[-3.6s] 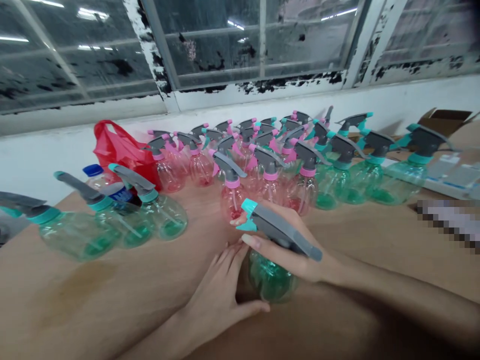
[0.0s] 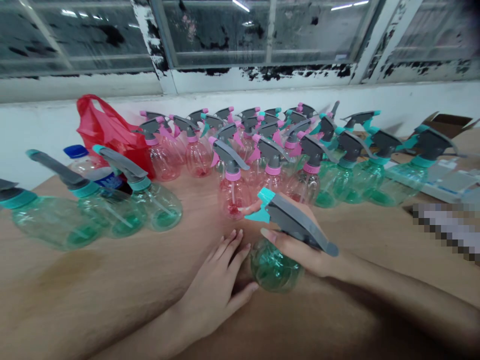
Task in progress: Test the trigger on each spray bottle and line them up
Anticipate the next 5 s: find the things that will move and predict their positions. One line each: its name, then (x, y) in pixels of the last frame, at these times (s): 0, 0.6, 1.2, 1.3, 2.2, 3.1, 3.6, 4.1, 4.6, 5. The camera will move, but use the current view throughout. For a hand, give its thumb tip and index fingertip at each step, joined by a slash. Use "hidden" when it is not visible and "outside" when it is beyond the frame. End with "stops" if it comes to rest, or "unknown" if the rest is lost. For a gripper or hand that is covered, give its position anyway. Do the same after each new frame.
green spray bottle with teal trigger: (278, 247) (278, 248) (277, 246) (277, 246) (278, 245) (280, 246) (280, 246) (284, 249) (279, 249) (222, 286)
right hand: (267, 235)/(252, 221) (263, 236)/(265, 232) (262, 234)/(253, 220) (261, 233)/(254, 219) (262, 233)/(264, 228) (261, 234)/(258, 225) (262, 235)/(256, 220) (265, 236)/(264, 235) (257, 238)/(250, 219) (167, 315)/(187, 268)

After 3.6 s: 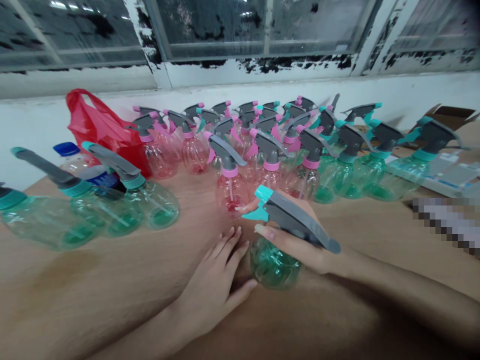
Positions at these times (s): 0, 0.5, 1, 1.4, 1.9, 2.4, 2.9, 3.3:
green spray bottle with teal trigger: (277, 245) (282, 248) (276, 248) (217, 288) (182, 257) (185, 204) (186, 198) (187, 192)
right hand: (259, 233)/(253, 219) (262, 235)/(262, 234) (253, 237)/(247, 217) (158, 321)/(181, 269) (161, 281)/(178, 247) (173, 208)/(194, 188) (180, 200)/(195, 181) (179, 195)/(196, 176)

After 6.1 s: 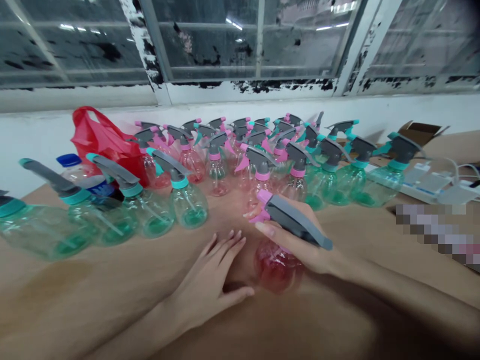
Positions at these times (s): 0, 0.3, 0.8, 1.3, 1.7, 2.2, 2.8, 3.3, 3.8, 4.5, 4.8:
pink spray bottle with pink trigger: (281, 250) (274, 243) (272, 236) (272, 237) (273, 237) (275, 238) (274, 235) stops
left hand: (251, 289)/(248, 237) (250, 290)/(249, 240) (249, 288)/(250, 247) stops
right hand: (258, 228)/(268, 232) (255, 222)/(269, 233) (257, 215)/(250, 210) (256, 219)/(248, 212) (256, 219)/(249, 212) (256, 218)/(265, 227) (259, 219)/(251, 210) (258, 221)/(252, 210) (258, 221)/(252, 212) (256, 214)/(252, 208) (258, 215)/(253, 207)

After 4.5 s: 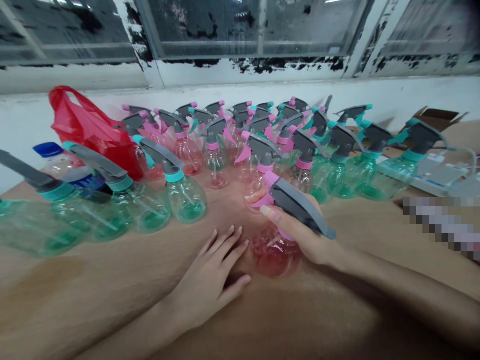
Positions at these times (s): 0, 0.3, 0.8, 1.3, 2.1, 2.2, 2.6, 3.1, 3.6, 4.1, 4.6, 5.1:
right hand: (260, 213)/(255, 204) (261, 214)/(256, 204) (262, 211)/(256, 203) (261, 213)/(255, 203) (262, 216)/(256, 202) (263, 216)/(256, 203) (264, 216)/(257, 202) (264, 215)/(260, 202) (263, 217)/(258, 203) (264, 216)/(258, 203) (256, 230)/(254, 205) (259, 252)/(256, 231)

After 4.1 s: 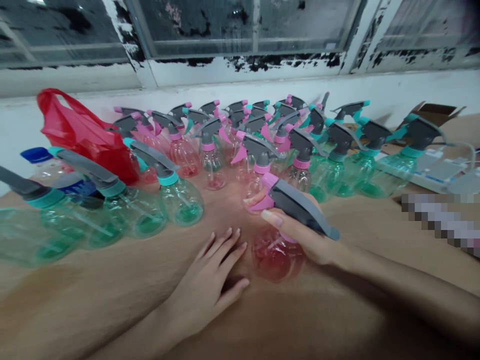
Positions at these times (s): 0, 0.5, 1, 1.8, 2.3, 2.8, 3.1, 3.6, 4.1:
pink spray bottle with pink trigger: (281, 237) (281, 240) (274, 242) (230, 203) (218, 188) (217, 184) stops
pink spray bottle with pink trigger: (260, 172) (260, 172) (260, 172) (260, 172) (260, 172) (260, 172) (260, 172) (258, 180) (278, 245)
left hand: (245, 281)/(247, 247) (246, 280)/(247, 246) (247, 279)/(247, 246) (220, 295)/(227, 273) (221, 282)/(226, 255) (222, 271)/(228, 248) (221, 270)/(227, 247) (217, 261)/(227, 247) (276, 279)/(259, 222)
right hand: (260, 220)/(254, 206) (252, 235)/(250, 208) (256, 258)/(253, 234) (219, 227)/(236, 191) (207, 204)/(228, 177) (211, 208)/(227, 170) (265, 189)/(269, 187) (247, 192)/(267, 165) (276, 273)/(291, 236)

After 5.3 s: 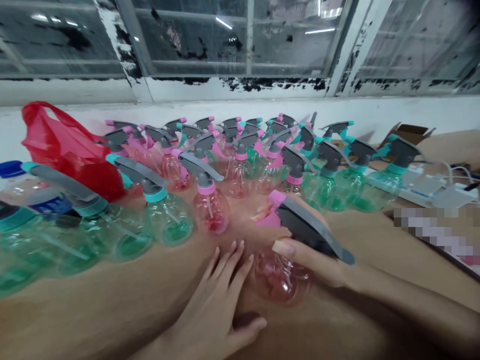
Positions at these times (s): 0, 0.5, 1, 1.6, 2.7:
left hand: (258, 320)/(254, 260) (258, 306)/(256, 264) (242, 280)/(250, 258) (251, 303)/(255, 267) (251, 305)/(256, 268)
right hand: (271, 246)/(265, 220) (266, 238)/(265, 222) (271, 238)/(260, 222) (270, 242)/(272, 237) (273, 247)/(260, 216)

